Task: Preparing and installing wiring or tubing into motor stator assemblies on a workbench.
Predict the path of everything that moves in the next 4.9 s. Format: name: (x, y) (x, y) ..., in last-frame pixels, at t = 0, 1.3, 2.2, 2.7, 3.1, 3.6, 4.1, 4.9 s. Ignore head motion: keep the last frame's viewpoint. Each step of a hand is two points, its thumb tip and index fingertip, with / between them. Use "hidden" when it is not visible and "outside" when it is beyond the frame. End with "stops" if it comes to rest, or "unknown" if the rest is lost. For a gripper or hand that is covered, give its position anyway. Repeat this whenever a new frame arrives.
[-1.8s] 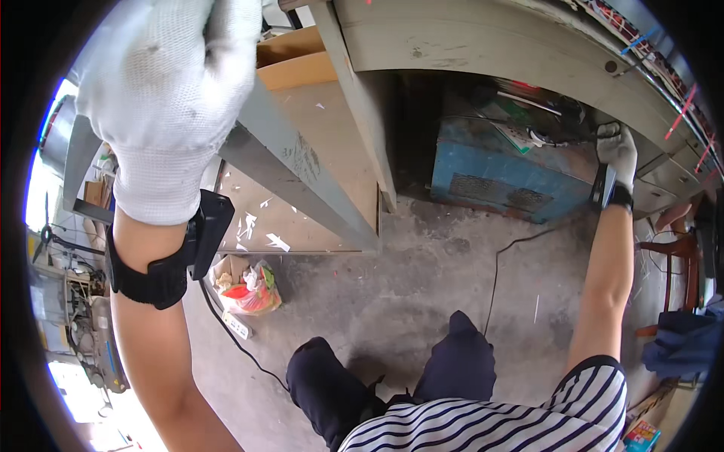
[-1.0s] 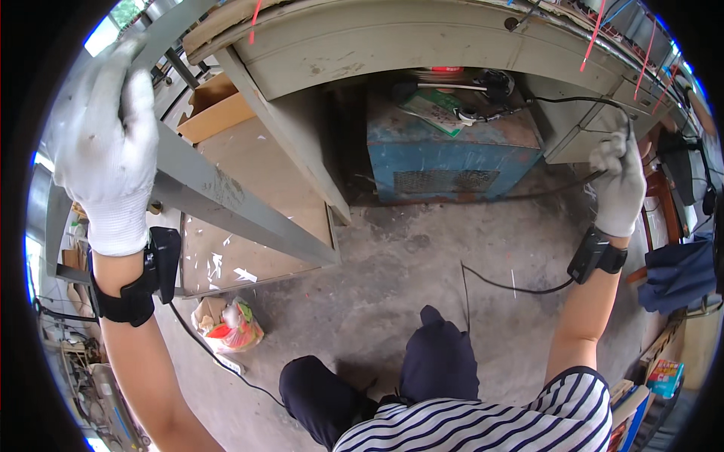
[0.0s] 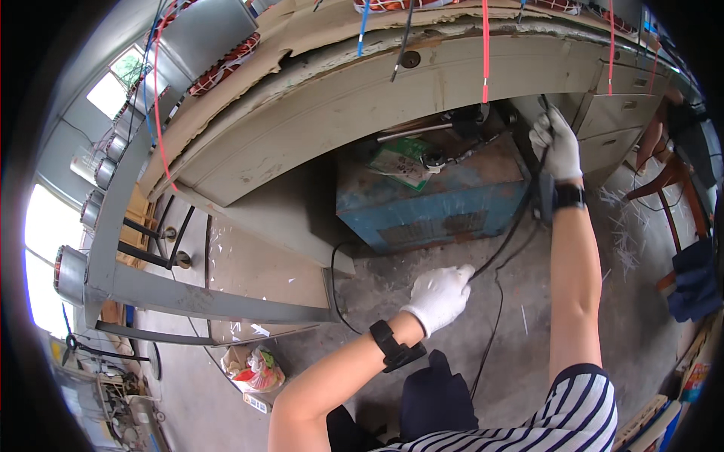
black power cord with plug: (503, 243) (315, 379) (299, 388) (303, 411) (295, 378) (298, 392) (297, 376) (297, 373)
left hand: (466, 287)/(466, 277) (270, 421)/(268, 413) (256, 408)/(254, 406) (262, 407)/(262, 405) (263, 407)/(262, 405) (264, 409)/(262, 407) (268, 407)/(267, 407) (270, 407)/(269, 409)
right hand: (553, 113)/(548, 114) (292, 388)/(300, 371) (283, 405)/(286, 398) (279, 417)/(292, 419) (281, 405)/(285, 405) (287, 412)/(290, 412) (290, 409)/(293, 410) (293, 406)/(297, 404)

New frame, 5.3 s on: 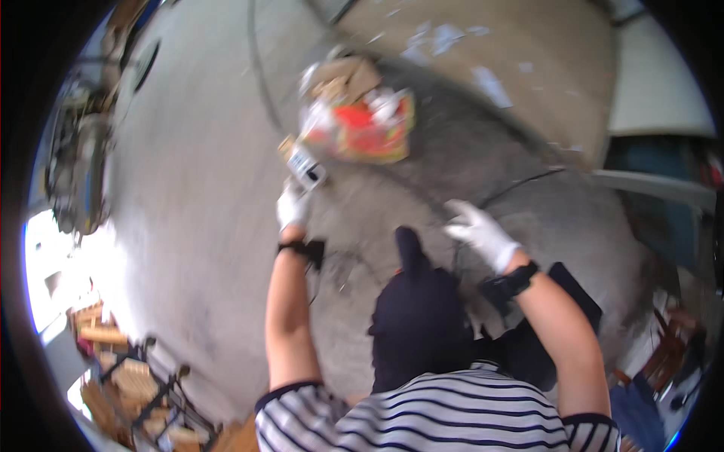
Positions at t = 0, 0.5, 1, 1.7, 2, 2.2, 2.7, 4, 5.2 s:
black power cord with plug: (419, 192) (631, 257) stops
long translucent hose: hidden hidden (696, 220) (709, 217) (707, 281) (702, 314) (671, 343) (690, 190) (679, 290)
right hand: (441, 231)/(442, 208) (609, 248)/(602, 237) (687, 212)/(687, 209) (706, 216)/(704, 217) (697, 278)/(695, 273) (677, 341)/(676, 337) (635, 425)/(642, 423) (697, 157)/(700, 150) (716, 203)/(719, 208)

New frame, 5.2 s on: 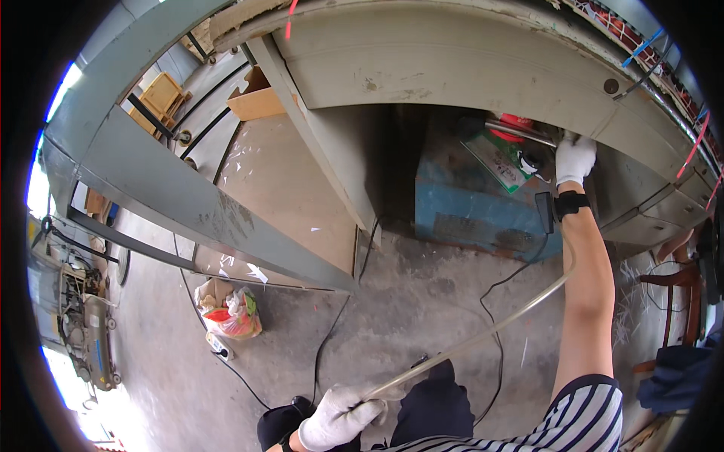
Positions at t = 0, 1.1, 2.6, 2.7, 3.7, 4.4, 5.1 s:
long translucent hose: (509, 320) (550, 284) (517, 294) (516, 299) (513, 271) (530, 305) (534, 326)
left hand: (380, 407)/(396, 396) (400, 414)/(413, 401) (374, 403)/(373, 390) (373, 407)/(373, 391) (386, 398)/(389, 387) (394, 400)/(397, 386) (417, 362)/(425, 352)
right hand: (566, 128)/(579, 126) (531, 336)/(537, 326) (622, 322)/(617, 312) (623, 339)/(621, 325) (603, 159)/(605, 159) (618, 304)/(613, 299) (474, 409)/(463, 395)

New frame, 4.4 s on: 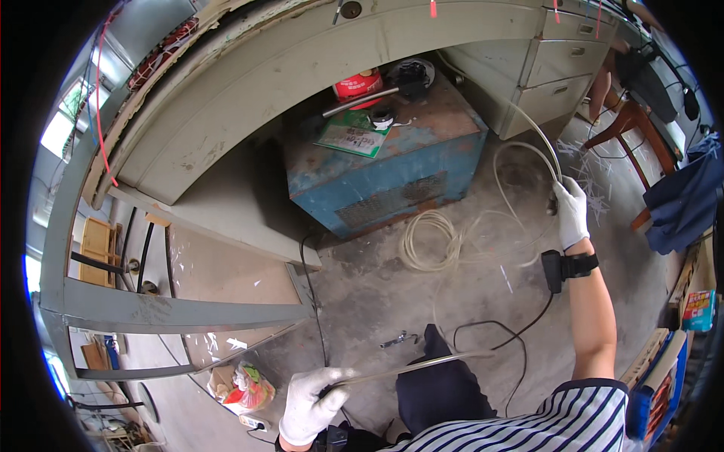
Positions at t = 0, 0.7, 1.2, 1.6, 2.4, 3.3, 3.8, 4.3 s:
long translucent hose: (441, 241) (439, 260) (445, 260) (384, 269) (449, 254) (482, 246) (517, 244) (507, 251)
metal gas torch: (398, 339) hidden hidden (415, 218) (424, 140) (387, 232) (357, 148) (332, 154)
left hand: (350, 389)/(351, 375) (348, 347)/(348, 335) (337, 294)/(334, 292) (415, 300)/(415, 278) (302, 198)/(300, 182) (398, 226)/(400, 225) (395, 131)/(397, 140) (379, 125)/(382, 136)
right hand: (557, 182)/(550, 182) (414, 368)/(403, 359) (528, 298)/(525, 292) (399, 211)/(397, 216) (418, 149)/(422, 139) (391, 245)/(393, 241) (491, 155)/(489, 151) (469, 135)/(462, 133)

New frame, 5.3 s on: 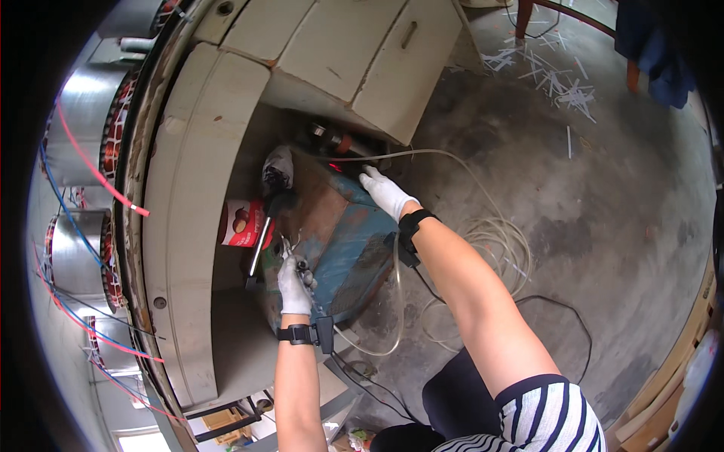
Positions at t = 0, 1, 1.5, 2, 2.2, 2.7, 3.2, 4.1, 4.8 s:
long translucent hose: (492, 254) (390, 417) (389, 399) (338, 427) (349, 423) outside outside hidden outside
metal gas torch: (297, 262) (328, 375) outside hidden hidden outside outside outside outside
red lighter: hidden outside outside (198, 450) outside hidden hidden outside outside
left hand: (290, 257)/(299, 262) (322, 379)/(328, 371) outside outside/(196, 443) outside unknown
right hand: (361, 177)/(363, 168) (331, 384)/(332, 377) (387, 401)/(387, 366) unknown

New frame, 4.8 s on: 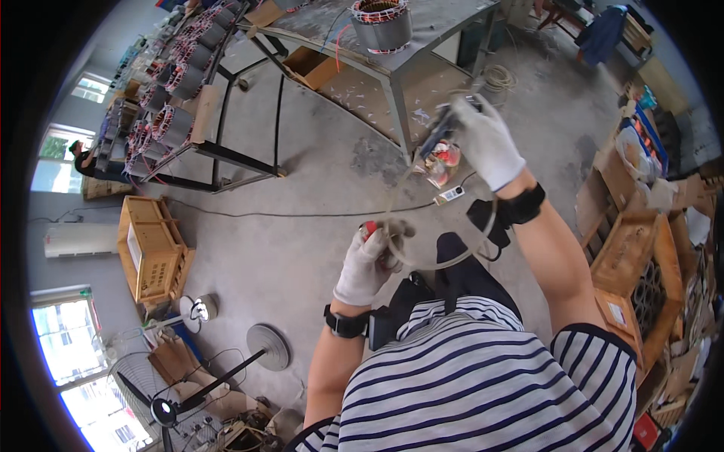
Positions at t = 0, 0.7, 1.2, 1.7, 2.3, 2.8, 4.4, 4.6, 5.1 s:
long translucent hose: (436, 267) (498, 166) (564, 167) (659, 298) (627, 370) (617, 363) (592, 367) (575, 372) (597, 410)
metal gas torch: (447, 122) (680, 234) (657, 258) (641, 356) outside hidden hidden hidden hidden
red lighter: (369, 229) (472, 292) (503, 250) (615, 395) hidden hidden hidden hidden hidden
left hand: (380, 232)/(402, 228) (477, 303)/(476, 302) (505, 255)/(504, 243) (612, 387)/(627, 383) (619, 317)/(613, 328) (638, 312)/(637, 319) (569, 356)/(567, 356) (572, 370)/(571, 374) (583, 346)/(582, 347)
right hand: (455, 102)/(450, 105) (703, 222)/(686, 209) (665, 248)/(657, 245) (650, 346)/(650, 331) outside outside outside outside outside

